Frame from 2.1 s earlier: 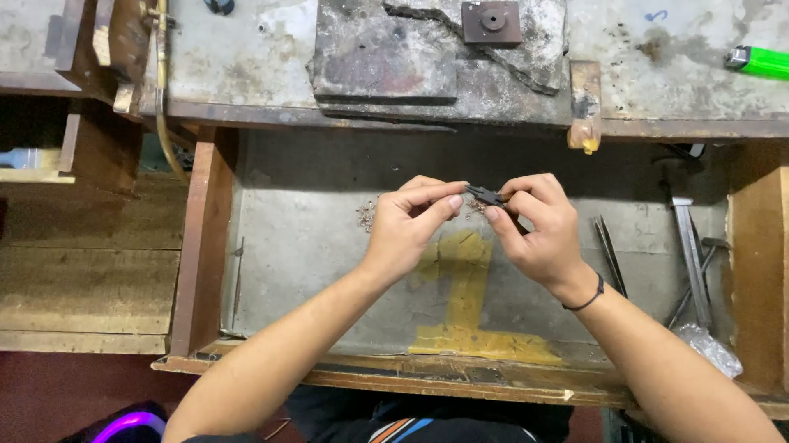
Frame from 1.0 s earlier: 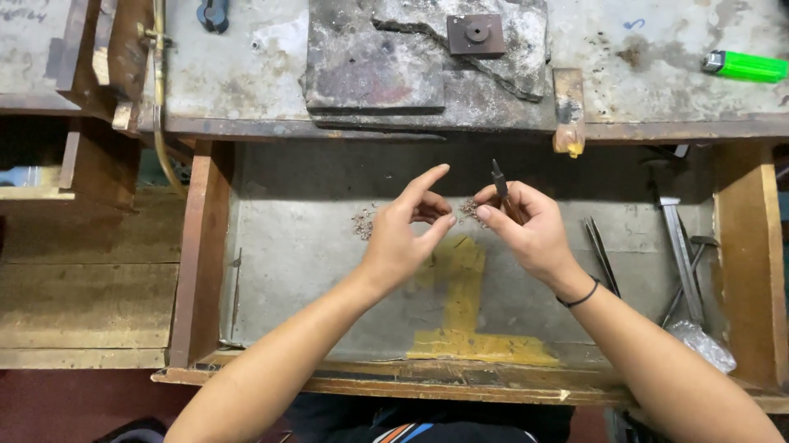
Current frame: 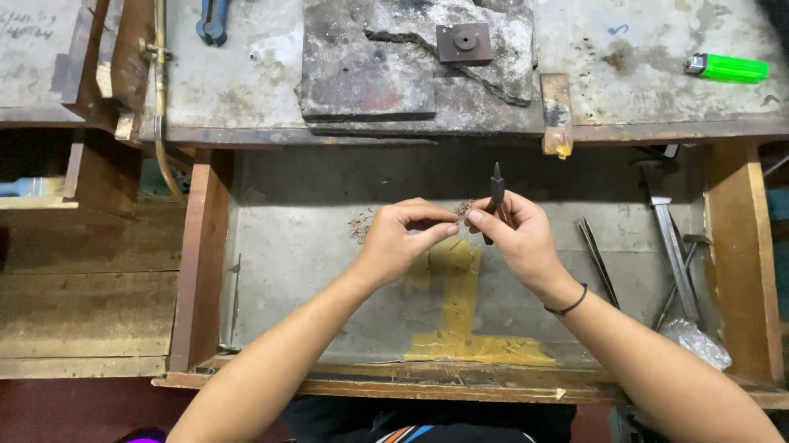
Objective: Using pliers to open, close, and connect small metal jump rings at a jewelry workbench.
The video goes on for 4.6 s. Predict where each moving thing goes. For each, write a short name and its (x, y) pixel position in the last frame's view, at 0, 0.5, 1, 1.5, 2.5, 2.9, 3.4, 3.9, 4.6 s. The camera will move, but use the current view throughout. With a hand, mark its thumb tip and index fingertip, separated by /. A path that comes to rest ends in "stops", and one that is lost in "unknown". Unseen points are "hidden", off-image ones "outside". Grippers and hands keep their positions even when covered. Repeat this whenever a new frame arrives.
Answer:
small dark pliers with brown handles: (498, 199) (490, 207) (487, 208) (481, 214) (490, 217) (491, 211) (482, 209) (490, 199) (483, 209)
tiny metal wire link: (461, 219) (457, 216) (459, 218) (459, 219) (433, 208) (433, 204) (431, 200) (459, 188) (462, 197)
left hand: (456, 228)/(458, 215) (451, 218)/(454, 211) (454, 217)/(455, 207) (454, 218)/(455, 205) (426, 207)/(431, 201) (423, 207)/(426, 198) (423, 203)/(426, 194) (457, 192)/(459, 180) (456, 204)/(455, 186)
right hand: (470, 211)/(473, 214) (460, 219)/(465, 217) (454, 222)/(461, 222) (452, 224)/(459, 230) (483, 223)/(497, 227) (486, 215)/(504, 222) (478, 215)/(487, 225) (494, 200)/(504, 233) (485, 213)/(495, 240)

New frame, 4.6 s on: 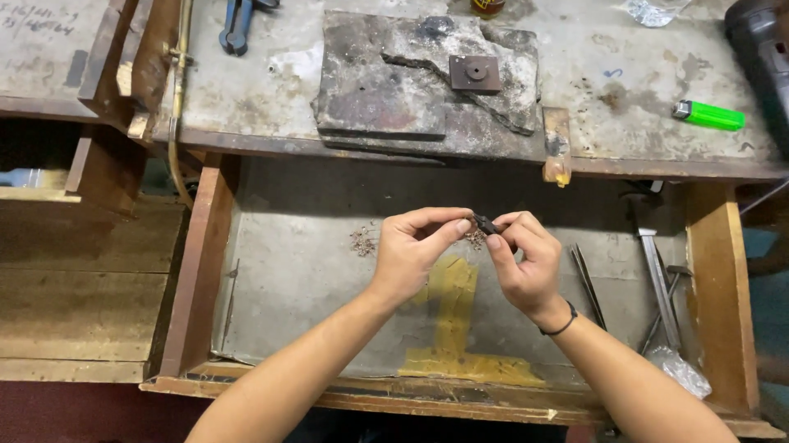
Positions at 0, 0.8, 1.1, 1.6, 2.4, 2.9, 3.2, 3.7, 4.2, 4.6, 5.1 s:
small dark pliers with brown handles: (491, 229) (491, 228) (488, 225) (479, 241) (480, 242) (480, 230) (486, 227) (483, 232) (485, 237) (484, 235) (487, 247)
right hand: (493, 232)/(500, 259) (489, 229)/(498, 252) (492, 228)/(497, 252) (496, 239)/(495, 273) (499, 232)/(498, 266) (488, 231)/(484, 259) (491, 232)/(487, 253) (488, 236)/(485, 261) (494, 237)/(496, 271) (490, 236)/(492, 268) (499, 241)/(496, 275)

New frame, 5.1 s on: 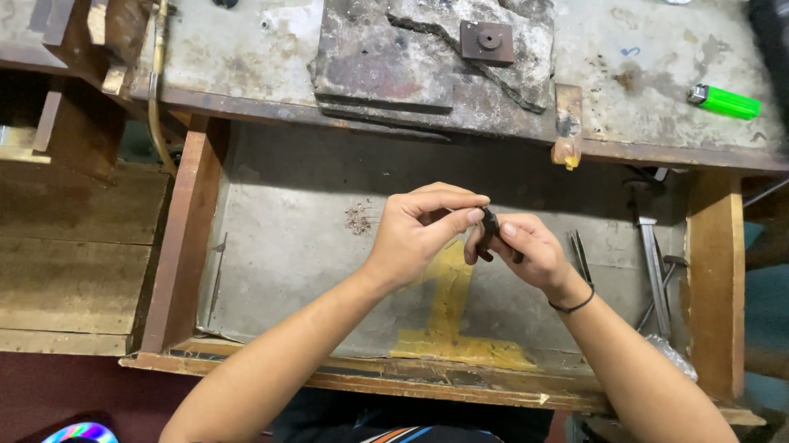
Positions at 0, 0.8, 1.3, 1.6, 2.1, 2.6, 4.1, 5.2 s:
small dark pliers with brown handles: (489, 230) (499, 258) (500, 269) (499, 273) (498, 280) (483, 245) (474, 213) (500, 215)
tiny metal wire link: (485, 209) (489, 237) (486, 250) (483, 256) (480, 263) (465, 221) (457, 190) hidden
left hand: (480, 212)/(482, 196) (487, 242)/(498, 223) (483, 255)/(497, 240) (482, 260)/(494, 248) (479, 267)/(492, 255) (457, 215)/(464, 201) (455, 196)/(457, 184) (416, 182)/(415, 159)
right hand: (503, 224)/(497, 260) (510, 250)/(527, 274) (509, 261)/(529, 282) (504, 263)/(527, 284) (500, 264)/(527, 288) (494, 240)/(504, 267) (481, 209)/(486, 247) (507, 218)/(525, 242)

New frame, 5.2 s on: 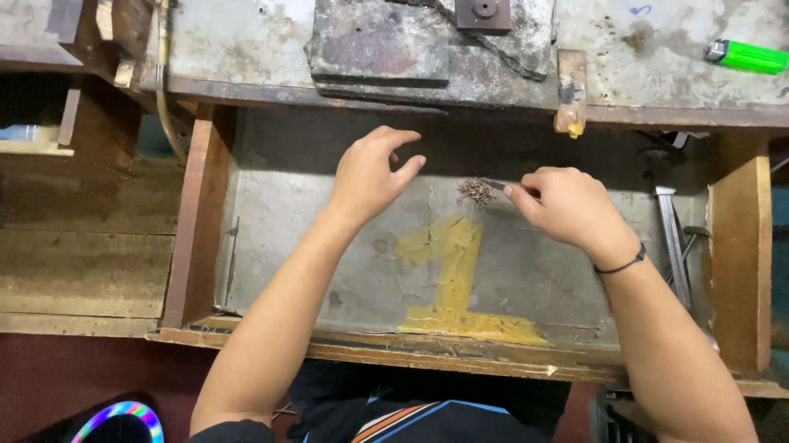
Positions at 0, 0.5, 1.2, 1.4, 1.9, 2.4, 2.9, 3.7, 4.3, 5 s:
small dark pliers with brown handles: (505, 187) (516, 178) (496, 178) (472, 170) (469, 175) (475, 170) (471, 170) (471, 171) (480, 164) (480, 164)
tiny metal wire link: hidden hidden (382, 161) (410, 147) (429, 141) (435, 139) (442, 146) (445, 152) stops
left hand: (418, 157)/(416, 134) (342, 176)/(355, 174) (373, 170)/(375, 164) (403, 158)/(406, 141) (422, 143)/(427, 128) (430, 150)/(430, 137) (440, 156)/(437, 145) (442, 161)/(442, 147) (441, 165)/(440, 154) (441, 169)/(442, 157)
right hand: (512, 190)/(532, 214) (524, 182)/(552, 205) (500, 183)/(517, 196) (474, 178)/(500, 191) (470, 179)/(491, 198) (469, 174)/(490, 196) (469, 176)/(485, 195) (469, 175)/(485, 194) (478, 165)/(492, 188) (475, 166)/(492, 192)

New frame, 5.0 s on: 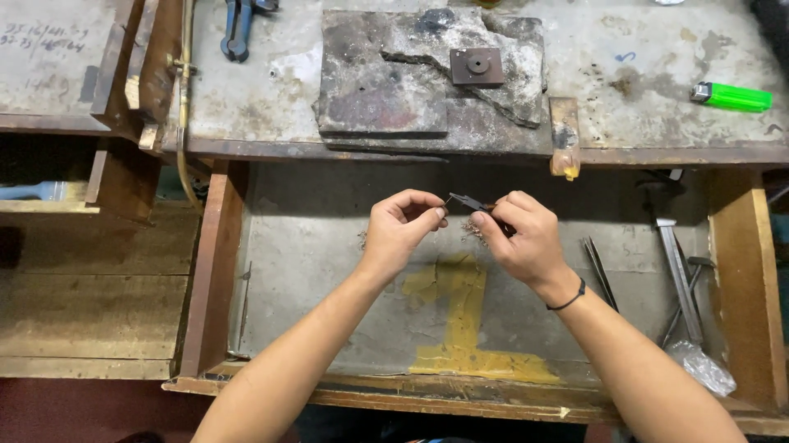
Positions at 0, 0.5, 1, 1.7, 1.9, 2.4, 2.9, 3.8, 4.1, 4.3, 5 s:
small dark pliers with brown handles: (481, 208) (483, 208) (484, 207) (493, 194) (484, 202) (482, 203) (474, 211) (470, 213) stops
tiny metal wire link: (446, 201) (452, 198) (452, 199) (458, 215) (461, 217) (459, 215) (461, 219) (460, 221) (460, 220) (461, 219) (443, 200)
left hand: (443, 213)/(443, 202) (444, 213)/(449, 191) (450, 217)/(449, 191) (453, 226)/(456, 179) (456, 231)/(465, 186) (453, 219)/(455, 207) (459, 221)/(463, 201) (459, 220)/(461, 207) (459, 218)/(458, 199) (458, 217)/(459, 204) (443, 204)/(442, 190)
right hand: (476, 210)/(494, 233) (477, 210)/(496, 233) (478, 208)/(496, 230) (477, 214)/(482, 210) (469, 220)/(473, 210) (469, 221)/(472, 219) (460, 233)/(464, 231) (457, 238)/(463, 236) (457, 236)/(462, 234) (459, 236)/(464, 232) (465, 225)/(475, 239)

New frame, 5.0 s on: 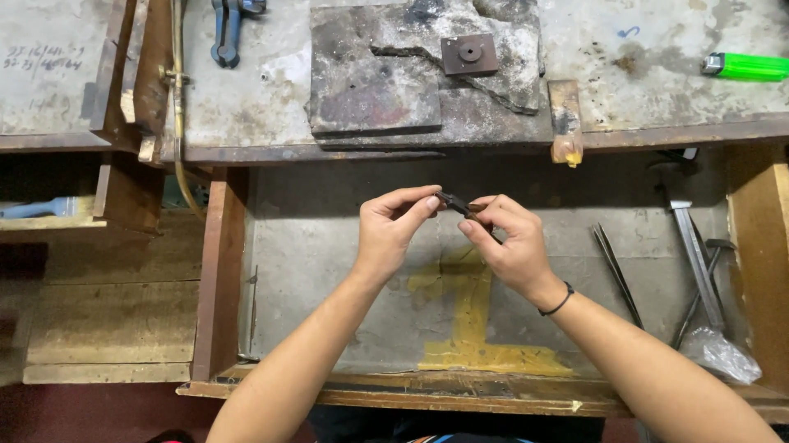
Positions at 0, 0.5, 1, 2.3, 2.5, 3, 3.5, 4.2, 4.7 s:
small dark pliers with brown handles: (467, 210) (466, 209) (467, 212) (465, 228) (466, 226) (463, 215) (470, 214) stops
left hand: (440, 201)/(438, 185) (440, 200)/(438, 184) (439, 200)/(437, 185) (439, 204)/(440, 190) (437, 202)/(439, 189) (434, 203)/(430, 188) (445, 210)/(442, 192) (452, 211)/(450, 198) (446, 211)/(442, 199)
right hand: (464, 220)/(476, 234) (464, 219)/(474, 233) (462, 219)/(471, 234) (481, 217)/(491, 252) (483, 216)/(492, 250) (471, 216)/(471, 247) (472, 217)/(482, 245) (478, 221)/(483, 254) (475, 220)/(487, 247)

